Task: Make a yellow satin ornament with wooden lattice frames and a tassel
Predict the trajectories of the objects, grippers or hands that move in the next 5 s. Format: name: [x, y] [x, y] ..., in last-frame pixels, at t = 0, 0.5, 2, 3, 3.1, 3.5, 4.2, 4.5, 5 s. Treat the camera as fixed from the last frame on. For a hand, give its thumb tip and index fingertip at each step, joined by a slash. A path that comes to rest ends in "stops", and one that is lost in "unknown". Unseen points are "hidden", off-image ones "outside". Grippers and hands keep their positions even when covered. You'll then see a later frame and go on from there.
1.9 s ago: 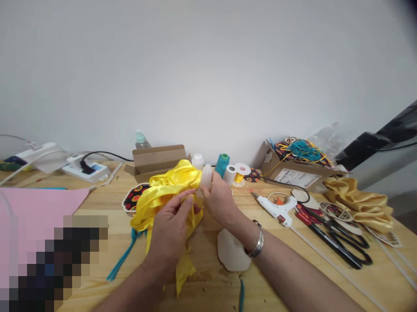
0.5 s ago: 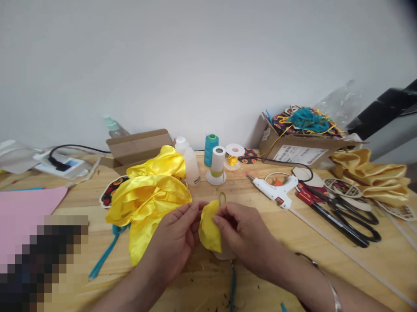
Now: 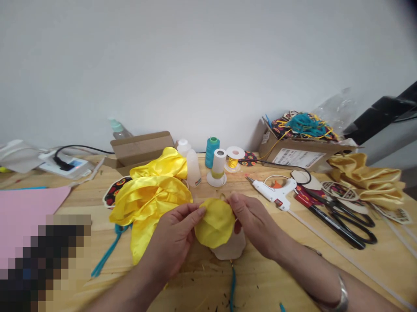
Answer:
round yellow satin piece: [215, 223] [220, 223] [223, 213] [216, 205] [217, 206] [221, 210] [224, 240] [225, 224] [225, 214]
left hand: [208, 208]/[209, 208] [207, 207]/[214, 209] [212, 214]/[212, 212] [196, 219]/[206, 217] [195, 221]/[208, 220] [208, 213]/[206, 196] [221, 231]/[221, 218] [211, 216]/[221, 217] [214, 218]/[218, 224]
right hand: [225, 197]/[223, 219] [222, 207]/[230, 210] [229, 202]/[228, 209] [235, 204]/[227, 210] [236, 197]/[228, 208] [230, 206]/[232, 206] [228, 228]/[224, 215] [229, 210]/[233, 213] [231, 199]/[237, 203]

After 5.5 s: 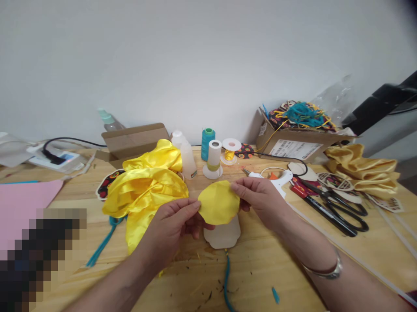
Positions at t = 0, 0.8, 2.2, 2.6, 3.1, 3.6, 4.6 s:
round yellow satin piece: [219, 203] [221, 213] [225, 210] [226, 213] [225, 220] [226, 228] [223, 227]
left hand: [202, 203]/[208, 208] [211, 216]/[209, 218] [213, 217]/[210, 208] [210, 213]/[213, 206] [211, 220]/[217, 211] [213, 231]/[218, 217] [207, 227]/[219, 216]
right hand: [229, 183]/[228, 195] [231, 208]/[233, 207] [234, 206]/[242, 196] [234, 208]/[233, 204] [235, 216]/[228, 211] [238, 226]/[230, 220] [234, 230]/[228, 224]

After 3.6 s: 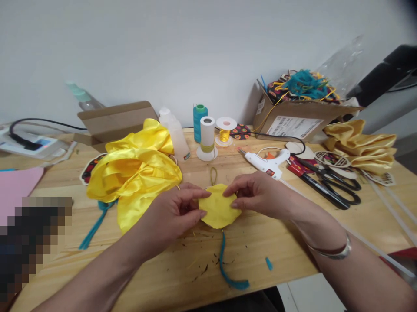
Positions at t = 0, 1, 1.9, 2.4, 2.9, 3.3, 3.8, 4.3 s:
left hand: [206, 210]/[212, 197] [200, 207]/[213, 196] [196, 205]/[211, 198] [197, 196]/[205, 186] [210, 214]/[214, 208] [208, 214]/[211, 206] [208, 207]/[213, 200] [211, 220]/[212, 207]
right hand: [231, 204]/[224, 199] [228, 208]/[222, 204] [231, 210]/[222, 202] [235, 181]/[229, 177] [229, 203]/[218, 202] [229, 203]/[220, 204] [228, 202]/[219, 199] [227, 212]/[223, 204]

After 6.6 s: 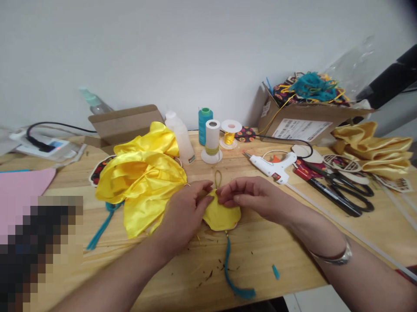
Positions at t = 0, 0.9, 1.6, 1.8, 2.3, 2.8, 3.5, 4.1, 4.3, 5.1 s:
left hand: [210, 194]/[213, 183] [210, 213]/[206, 214] [213, 214]/[221, 210] [212, 213]/[219, 205] [210, 208]/[214, 212] [208, 204]/[218, 204] [209, 208]/[210, 208] [213, 212]/[212, 217] [212, 214]/[210, 217] [223, 229]/[221, 222]
right hand: [230, 200]/[222, 197] [235, 211]/[230, 207] [236, 204]/[227, 207] [237, 199]/[231, 200] [228, 207]/[218, 214] [227, 207]/[215, 214] [232, 206]/[231, 213] [234, 212]/[235, 216] [232, 212]/[234, 217] [226, 220]/[236, 215]

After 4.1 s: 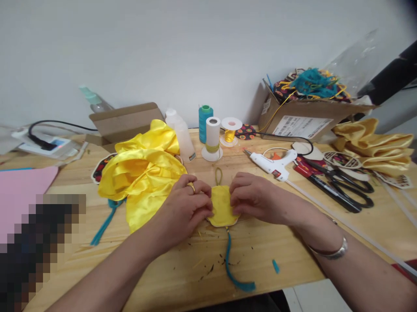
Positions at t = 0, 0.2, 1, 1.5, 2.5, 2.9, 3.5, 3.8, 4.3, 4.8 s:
left hand: [213, 208]/[213, 214] [213, 210]/[211, 213] [224, 225]/[222, 218] [212, 213]/[216, 209] [205, 201]/[212, 201] [206, 205]/[210, 208] [206, 208]/[212, 208] [204, 203]/[209, 205] [208, 205]/[207, 208] [211, 211]/[206, 213]
right hand: [234, 208]/[235, 212] [232, 208]/[234, 213] [226, 216]/[236, 211] [221, 220]/[230, 206] [238, 190]/[229, 194] [237, 199]/[236, 215] [244, 195]/[238, 208] [246, 194]/[238, 206] [237, 200]/[233, 202] [236, 200]/[237, 204]

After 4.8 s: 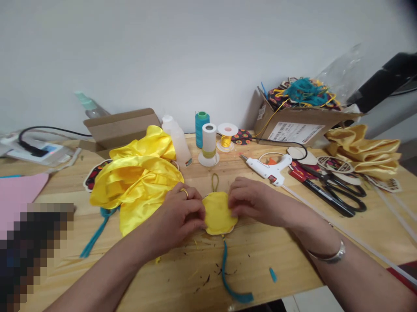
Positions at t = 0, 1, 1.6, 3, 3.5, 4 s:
wooden lattice frame: [336, 165] [336, 165] [336, 165] [336, 165] [340, 163] [316, 152]
left hand: [207, 218]/[203, 220] [209, 219]/[208, 210] [181, 187]/[169, 210] [187, 190]/[189, 177] [188, 191]/[190, 179] [190, 191]/[191, 180]
right hand: [233, 207]/[234, 211] [227, 212]/[220, 205] [229, 196]/[242, 212] [373, 172]/[375, 186] [351, 159]/[338, 161] [337, 163]/[327, 163]

